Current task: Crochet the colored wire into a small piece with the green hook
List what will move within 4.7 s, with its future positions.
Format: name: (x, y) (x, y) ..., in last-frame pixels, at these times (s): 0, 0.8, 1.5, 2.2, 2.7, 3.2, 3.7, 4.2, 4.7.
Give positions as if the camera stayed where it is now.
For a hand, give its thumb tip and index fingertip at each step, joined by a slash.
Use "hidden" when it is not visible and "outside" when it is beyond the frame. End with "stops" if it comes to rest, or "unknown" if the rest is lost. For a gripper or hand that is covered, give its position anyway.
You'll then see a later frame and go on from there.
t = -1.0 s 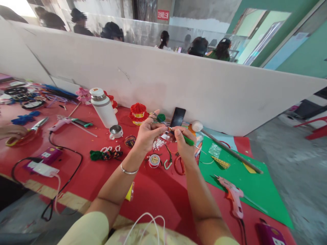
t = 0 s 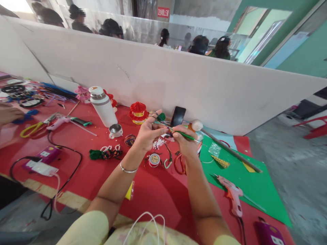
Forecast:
green-handled crochet hook: (186, 135) (179, 142) (189, 134) (189, 137) (188, 132) (187, 132) (187, 131) (186, 130) (187, 138)
left hand: (170, 129)/(161, 109) (169, 127)/(153, 106) (169, 128)/(160, 109) (167, 129)/(163, 109) (168, 128)/(161, 108) (168, 128)/(161, 108) (169, 129)/(156, 107) stops
right hand: (172, 133)/(173, 131) (169, 131)/(165, 130) (178, 129)/(175, 128) (177, 133)/(174, 131) (179, 128)/(175, 127) (179, 128)/(176, 126) (181, 126)/(178, 125) (181, 125)/(177, 125) (177, 127)/(175, 131)

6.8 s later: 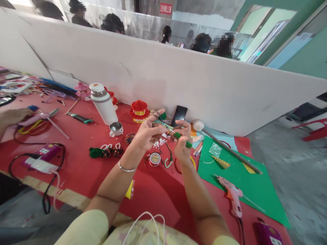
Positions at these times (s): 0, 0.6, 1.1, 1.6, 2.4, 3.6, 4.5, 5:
green-handled crochet hook: hidden (188, 144) (183, 136) (185, 138) (180, 141) hidden (187, 136) (187, 136)
colored wire crochet piece: (168, 132) (165, 134) (168, 130) (170, 132) (169, 125) (167, 137) stops
left hand: (169, 130)/(165, 109) (163, 133)/(169, 116) (169, 129)/(163, 107) (168, 130)/(162, 107) (169, 121)/(154, 102) (167, 135)/(168, 115) stops

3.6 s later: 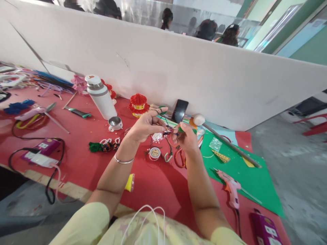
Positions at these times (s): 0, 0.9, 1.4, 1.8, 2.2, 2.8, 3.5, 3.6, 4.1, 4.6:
green-handled crochet hook: hidden (188, 131) (188, 130) (188, 132) (189, 132) (187, 136) (180, 139) (180, 139) (182, 138) (177, 139)
colored wire crochet piece: (167, 131) (167, 130) (167, 129) (167, 129) (166, 128) (167, 127) (165, 123) stops
left hand: (167, 129)/(168, 109) (166, 128)/(167, 109) (165, 129)/(166, 110) (166, 128)/(165, 109) (166, 127)/(165, 110) (166, 127)/(165, 107) (164, 121)/(158, 100) (164, 122)/(157, 100) (163, 122)/(160, 101) (165, 118)/(154, 97)

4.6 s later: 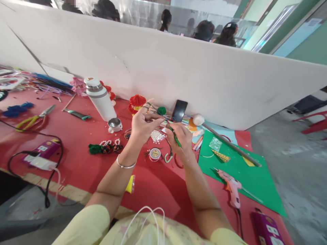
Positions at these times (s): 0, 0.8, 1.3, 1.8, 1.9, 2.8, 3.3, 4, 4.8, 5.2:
green-handled crochet hook: (177, 140) (181, 139) (190, 138) (186, 133) (186, 133) (186, 133) (187, 133) (185, 136) (179, 138) (181, 136)
left hand: (165, 119)/(154, 98) (163, 123)/(160, 103) (164, 125)/(163, 106) (169, 125)/(167, 106) (169, 124)/(166, 106) (166, 119)/(165, 107) (167, 120)/(164, 107) (167, 118)/(166, 108) (172, 123)/(159, 101) (169, 122)/(165, 104)
right hand: (167, 131)/(166, 127) (168, 135)/(165, 127) (176, 132)/(170, 131) (179, 125)/(170, 129) (179, 125)/(170, 130) (181, 125)/(171, 128) (181, 125)/(171, 129) (177, 127)/(169, 129) (173, 130)/(170, 129) (177, 137)/(170, 131)

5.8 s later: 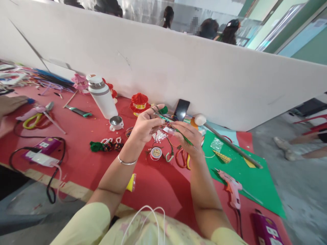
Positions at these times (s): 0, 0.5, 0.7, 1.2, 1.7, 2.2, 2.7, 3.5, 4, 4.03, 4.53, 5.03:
green-handled crochet hook: (185, 139) (191, 137) (191, 134) (187, 133) (192, 135) (193, 135) (192, 135) (186, 136) (188, 137) (188, 137) (194, 139) (188, 135)
colored wire crochet piece: (167, 125) (169, 126) (171, 126) (172, 127) (176, 127) (175, 123) (175, 123) (173, 124) (169, 126) (169, 126) (168, 130) (173, 125)
left hand: (166, 122)/(166, 107) (169, 125)/(170, 113) (171, 125)/(172, 113) (174, 124)/(171, 110) (177, 123)/(171, 104) (176, 122)/(171, 101) (175, 122)/(170, 102) (174, 122)/(171, 104) (169, 122)/(169, 109) (168, 122)/(169, 109) (166, 128)/(173, 118) (174, 124)/(174, 115)
right hand: (174, 135)/(170, 126) (180, 133)/(172, 131) (183, 128)/(174, 129) (176, 130)/(174, 124) (181, 123)/(175, 134) (184, 122)/(174, 131) (183, 123)/(173, 132) (181, 130)/(170, 133) (177, 132)/(171, 129) (177, 132)/(171, 129) (182, 136)/(173, 137) (179, 124)/(169, 130)

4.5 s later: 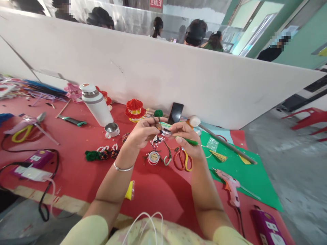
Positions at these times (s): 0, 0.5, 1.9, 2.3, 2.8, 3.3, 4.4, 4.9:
green-handled crochet hook: (188, 141) (182, 137) (188, 139) (183, 133) (181, 137) (181, 132) (186, 136) (185, 138)
colored wire crochet piece: (162, 133) (167, 129) (163, 131) (167, 128) (169, 128) (168, 132) (167, 132) (165, 131)
left hand: (161, 132)/(167, 122) (169, 128)/(168, 119) (162, 129)/(164, 122) (170, 129)/(168, 121) (170, 126)/(168, 126) (167, 132)/(168, 123) (166, 131)/(164, 129) (164, 129)/(165, 120)
right hand: (176, 139)/(168, 140) (173, 128)/(164, 133) (178, 138)/(170, 136) (176, 126)/(165, 127) (176, 129)/(170, 136) (181, 126)/(175, 137) (175, 130)/(170, 137) (174, 129)/(169, 139)

